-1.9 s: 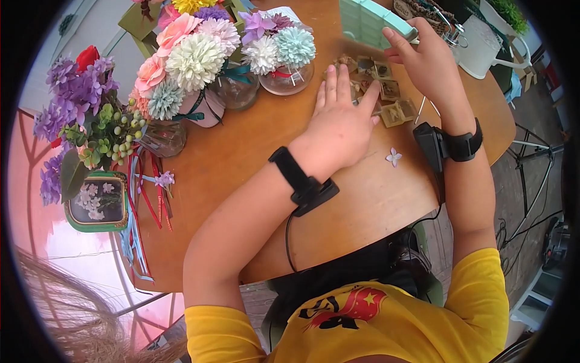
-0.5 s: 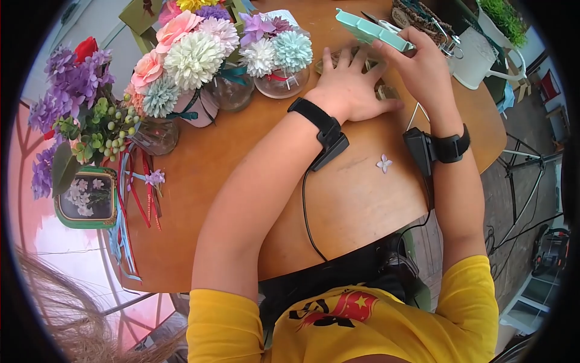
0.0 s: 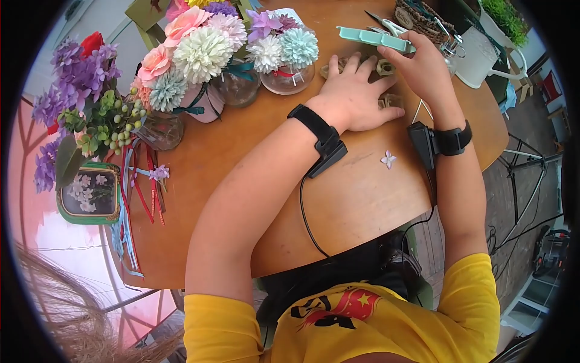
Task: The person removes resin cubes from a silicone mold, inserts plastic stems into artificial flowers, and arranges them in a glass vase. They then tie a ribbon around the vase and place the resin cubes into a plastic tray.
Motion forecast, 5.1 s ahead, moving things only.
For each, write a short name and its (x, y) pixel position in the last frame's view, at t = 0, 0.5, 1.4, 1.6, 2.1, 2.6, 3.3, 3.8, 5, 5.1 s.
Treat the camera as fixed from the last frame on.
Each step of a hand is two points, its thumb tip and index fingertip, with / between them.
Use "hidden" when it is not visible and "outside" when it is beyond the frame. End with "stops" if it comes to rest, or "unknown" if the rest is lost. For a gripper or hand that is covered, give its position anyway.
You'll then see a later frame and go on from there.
mint green compartment tray: (373, 39) (371, 40) (367, 50) (362, 55) (358, 63) (361, 68) (361, 80) (358, 86) (362, 101) (361, 102)
cluster of amber resin cubes: (373, 77) (377, 76) (378, 96) (372, 102) (360, 117) (353, 125) (339, 140) (334, 144) (329, 143) (328, 145)
left hand: (398, 112)/(392, 74) (399, 110)/(377, 58) (395, 123)/(375, 66) (390, 126)/(373, 74) (376, 143)/(355, 93) (374, 156)/(349, 102) (346, 185)/(335, 113) (343, 188)/(339, 122) (338, 163)/(328, 113) (328, 139)/(315, 104)
right hand: (382, 49)/(397, 40) (380, 52)/(396, 41) (387, 76)/(392, 68) (382, 83)/(388, 72) (388, 90)/(387, 79) (397, 103)/(383, 90) (367, 113)/(371, 112) (365, 125)/(382, 123) (360, 131)/(376, 125) (358, 124)/(373, 118)

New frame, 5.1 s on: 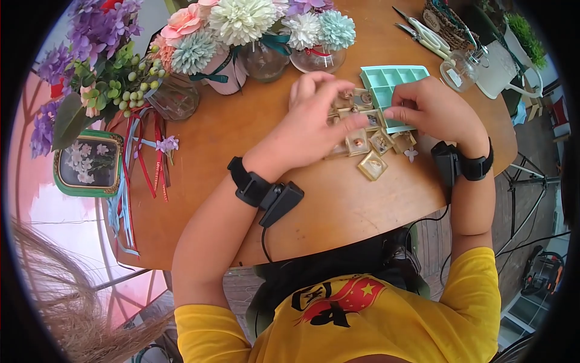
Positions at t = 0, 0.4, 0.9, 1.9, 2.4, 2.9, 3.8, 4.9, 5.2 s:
mint green compartment tray: (396, 92) (416, 92) stops
cluster of amber resin cubes: (364, 129) (347, 132) stops
bunch of white, blue and mauve artificial flowers: (316, 24) (316, 24) (316, 18) outside outside (291, 76) (273, 168) (265, 155) (275, 163)
bundle of white plastic stems: hidden hidden hidden hidden (357, 34) (276, 152) (254, 170) (239, 144) (244, 153)
left hand: (358, 124)/(347, 88) (331, 94)/(315, 71) (330, 100)/(298, 52) (328, 100)/(298, 53) (323, 98)/(301, 53) (259, 169)/(282, 133) (253, 178)/(244, 173) (232, 159)/(228, 161) (240, 167)/(234, 164)
right hand: (389, 114)/(401, 110) (323, 13)/outside (311, 34)/outside outside outside (295, 92)/(304, 73) (272, 180)/(252, 155) (278, 125)/(295, 108) (265, 153)/(255, 111)

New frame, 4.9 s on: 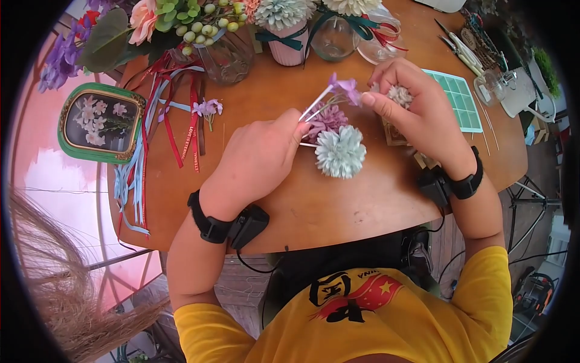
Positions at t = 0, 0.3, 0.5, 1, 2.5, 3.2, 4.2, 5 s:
bunch of white, blue and mauve artificial flowers: (341, 130) (356, 138) (355, 145) (362, 132) (376, 112) (352, 123) (331, 109) (331, 109)
bundle of white plastic stems: (311, 114) (320, 123) (323, 128) (311, 120) (315, 116) (301, 101) (291, 94) (354, 165)
left hand: (302, 128)/(292, 131) (315, 136)/(305, 133) (313, 141)/(306, 136) (307, 130)/(297, 131) (300, 123)/(297, 118) (278, 120)/(289, 92) (273, 114)/(284, 92) (333, 164)/(337, 168)
right hand: (367, 101)/(382, 89) (356, 124)/(353, 80) (358, 131)/(349, 111) (388, 92)/(382, 86) (378, 120)/(368, 94) (357, 140)/(348, 89) (363, 135)/(347, 75) (359, 189)/(347, 153)

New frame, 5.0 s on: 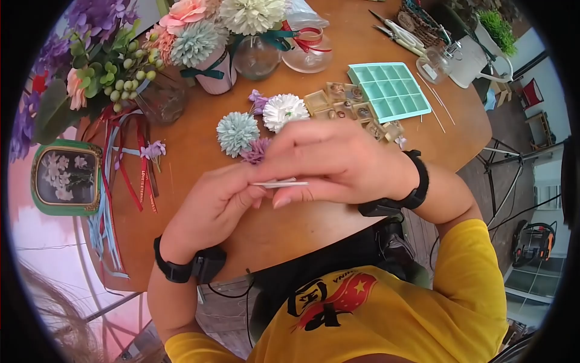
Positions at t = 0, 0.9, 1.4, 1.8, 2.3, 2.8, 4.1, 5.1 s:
bundle of white plastic stems: (279, 184) (283, 162) (275, 167) (268, 182) (271, 178) (271, 178) (434, 104) hidden
left hand: (262, 187)/(268, 189) (274, 193)/(282, 193) (271, 191)/(279, 192) (272, 193)/(278, 195) (273, 195)/(278, 197) (274, 192)/(278, 195) (268, 185)/(277, 193) (269, 189)/(277, 194)
right hand: (285, 207)/(262, 177) (282, 168)/(251, 120) (282, 164)/(254, 146) (282, 178)/(269, 174) (282, 181)/(268, 176) (283, 180)/(269, 175) (435, 103)/(433, 82) (282, 27)/outside

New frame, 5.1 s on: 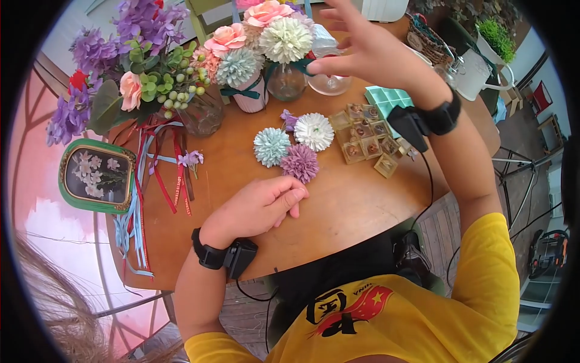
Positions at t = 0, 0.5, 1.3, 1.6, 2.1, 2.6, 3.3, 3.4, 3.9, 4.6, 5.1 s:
bunch of cream, pink and purple artificial flowers: (285, 32) (279, 27) outside outside (286, 24) (277, 24) outside (310, 2) (311, 107) (319, 108) (298, 125)
bundle of white plastic stems: hidden hidden hidden hidden hidden hidden (327, 68) (341, 89) (314, 163) (323, 154) (298, 178)
right hand: (312, 59)/(312, 4) (279, 48)/(280, 4) outside outside (280, 40)/(281, 17) (267, 39)/(280, 23) outside (316, 7)/outside (313, 110)/(309, 97) (316, 94)/(305, 89) (299, 116)/(290, 105)

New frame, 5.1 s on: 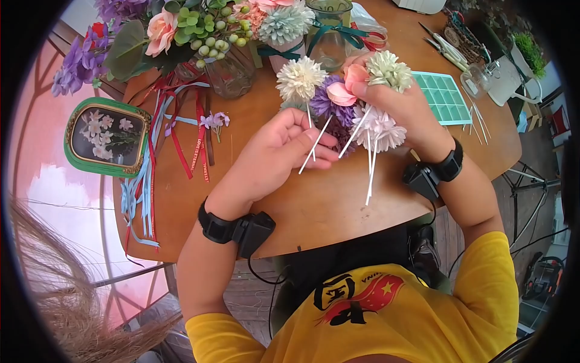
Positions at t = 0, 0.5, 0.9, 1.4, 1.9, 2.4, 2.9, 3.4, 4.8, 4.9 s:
bunch of cream, pink and purple artificial flowers: (349, 93) (346, 97) (352, 109) (384, 69) (360, 95) (356, 97) (349, 110) (355, 105) (383, 141) (380, 140)
bundle of white plastic stems: (343, 150) (326, 148) (328, 141) (304, 110) (318, 128) (318, 131) (321, 137) (312, 125) (324, 130) (319, 134)
left hand: (316, 124)/(316, 126) (321, 130)/(333, 125) (322, 131)/(322, 144) (312, 125)/(316, 127) (346, 162)/(316, 150) (325, 141)/(320, 140) (330, 140)/(336, 144) (321, 132)/(330, 141) (331, 142)/(320, 159) (340, 151)/(324, 156)
right hand: (354, 82)/(341, 70) (338, 99)/(335, 72) (333, 122)/(324, 84) (359, 68)/(365, 40) (336, 123)/(344, 72) (349, 107)/(340, 81) (354, 102)/(334, 89) (350, 141)/(337, 91) (399, 148)/(377, 124) (395, 146)/(379, 127)

